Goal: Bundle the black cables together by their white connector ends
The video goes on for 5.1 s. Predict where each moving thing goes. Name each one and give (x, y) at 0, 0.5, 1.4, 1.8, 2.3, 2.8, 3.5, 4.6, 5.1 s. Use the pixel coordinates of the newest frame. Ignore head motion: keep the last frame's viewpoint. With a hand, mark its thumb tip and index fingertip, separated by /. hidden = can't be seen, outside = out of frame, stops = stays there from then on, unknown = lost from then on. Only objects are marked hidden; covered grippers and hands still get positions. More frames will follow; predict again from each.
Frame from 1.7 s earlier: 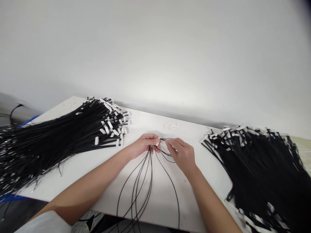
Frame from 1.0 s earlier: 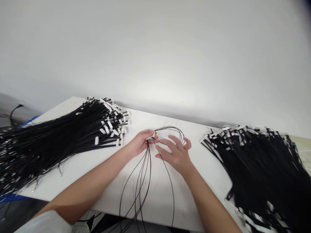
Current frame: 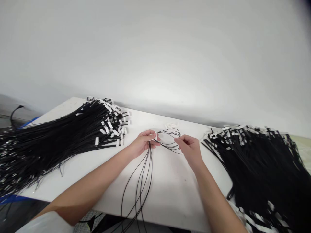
black cable bundle with white connectors: (154, 142) (154, 143) (155, 145) (156, 146) (153, 138) (151, 137) (158, 142) (159, 140) (160, 139)
left hand: (156, 134)/(157, 136) (157, 136)/(157, 135) (160, 139)/(161, 140) (160, 141)/(160, 143) (152, 131)/(152, 132) (149, 129)/(149, 130) (156, 137)/(157, 136) (155, 133)/(156, 133) (154, 133)/(156, 133)
right hand: (176, 139)/(179, 144) (170, 142)/(173, 148) (171, 141)/(169, 143) (168, 143)/(166, 145) (169, 146)/(167, 139) (159, 146)/(152, 151) (159, 149)/(155, 148) (171, 145)/(172, 148) (227, 131)/(219, 128)

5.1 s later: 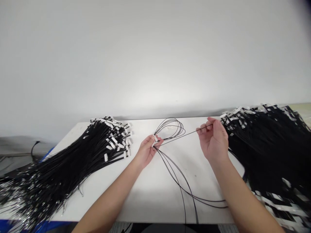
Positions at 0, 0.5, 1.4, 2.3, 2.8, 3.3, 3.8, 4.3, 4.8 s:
black cable bundle with white connectors: (159, 142) (159, 144) (160, 145) (163, 148) (163, 147) (156, 142) (160, 144) stops
left hand: (154, 138)/(156, 137) (156, 138)/(158, 140) (157, 140)/(160, 140) (162, 143)/(164, 142) (162, 143)/(164, 142) (151, 136)/(153, 137) (157, 141)/(159, 141) stops
right hand: (216, 121)/(209, 120) (173, 144)/(172, 144) (174, 144)/(172, 145) (172, 146)/(171, 149) (170, 146)/(172, 150) (168, 152)/(167, 153) (166, 153)/(164, 155) (200, 125)/(196, 126) (207, 121)/(203, 119)

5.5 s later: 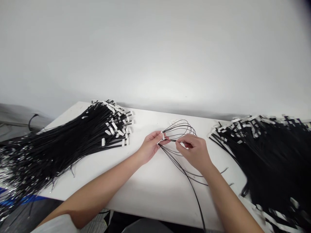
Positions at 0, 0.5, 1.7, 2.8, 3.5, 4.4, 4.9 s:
left hand: (163, 134)/(165, 135) (163, 135)/(166, 136) (163, 134)/(166, 136) (166, 137)/(169, 139) (156, 129)/(157, 129) (161, 134)/(163, 134) (161, 133)/(163, 134)
right hand: (180, 143)/(179, 146) (180, 144)/(178, 147) (180, 146)/(178, 150) (175, 144)/(175, 148) (172, 150)/(172, 150) (168, 149)/(165, 149) (189, 138)/(182, 142)

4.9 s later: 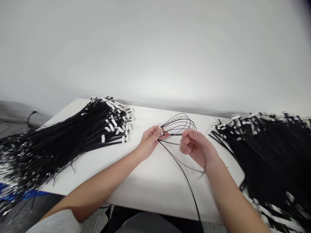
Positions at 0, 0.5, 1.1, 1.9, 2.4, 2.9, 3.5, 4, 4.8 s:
right hand: (188, 135)/(181, 138) (233, 117)/(225, 113) (180, 137)/(177, 136) (180, 138)/(177, 137) (180, 137)/(178, 137) (181, 137)/(178, 137) (175, 140)/(172, 140) (174, 141)/(170, 138) (168, 145)/(168, 147)

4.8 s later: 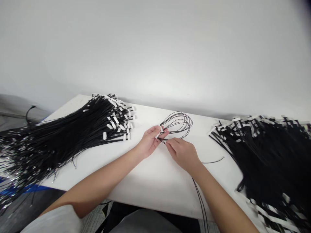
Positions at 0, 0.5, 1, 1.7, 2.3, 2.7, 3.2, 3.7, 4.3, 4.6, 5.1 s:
black cable bundle with white connectors: (163, 133) (164, 134) (165, 135) (165, 134) (165, 135) (165, 135) (167, 136) (167, 139) (166, 136) (162, 131) (163, 131)
left hand: (161, 128)/(161, 130) (161, 128)/(162, 130) (162, 129)/(163, 130) (162, 129)/(164, 128) (162, 129)/(164, 128) (163, 130)/(164, 129) (165, 132)/(166, 130) (166, 133)/(168, 133) (164, 131)/(166, 130) (158, 125)/(158, 125) (158, 125)/(160, 125)
right hand: (170, 144)/(169, 146) (209, 125)/(203, 124) (225, 119)/(224, 119) (179, 137)/(180, 140) (180, 137)/(181, 141) (180, 136)/(181, 141) (179, 137)/(180, 142) (175, 140)/(173, 141) (178, 139)/(177, 136) (175, 145)/(175, 147) (173, 143)/(174, 146)

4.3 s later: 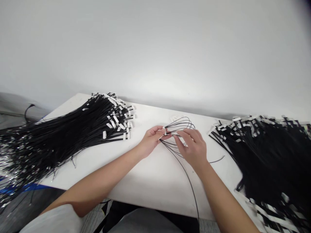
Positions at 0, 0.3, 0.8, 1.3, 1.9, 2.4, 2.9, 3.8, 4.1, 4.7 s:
black cable bundle with white connectors: (167, 136) (163, 131) (164, 131) (164, 131) (165, 132) (166, 133) (166, 133) (168, 138) (167, 139) (162, 130)
left hand: (164, 130)/(166, 130) (158, 124)/(159, 125) (159, 124)/(160, 125) (159, 125)/(160, 127) (160, 126)/(162, 127) (161, 126)/(163, 127) (162, 127)/(164, 127) (166, 133)/(167, 133) (167, 133)/(167, 134) (157, 123)/(157, 123)
right hand: (178, 138)/(177, 136) (175, 145)/(175, 146) (173, 142)/(174, 146) (207, 124)/(203, 122) (188, 132)/(185, 131) (182, 134)/(180, 135) (182, 135)/(179, 136) (176, 138)/(174, 141) (176, 139)/(175, 143) (182, 134)/(179, 129)

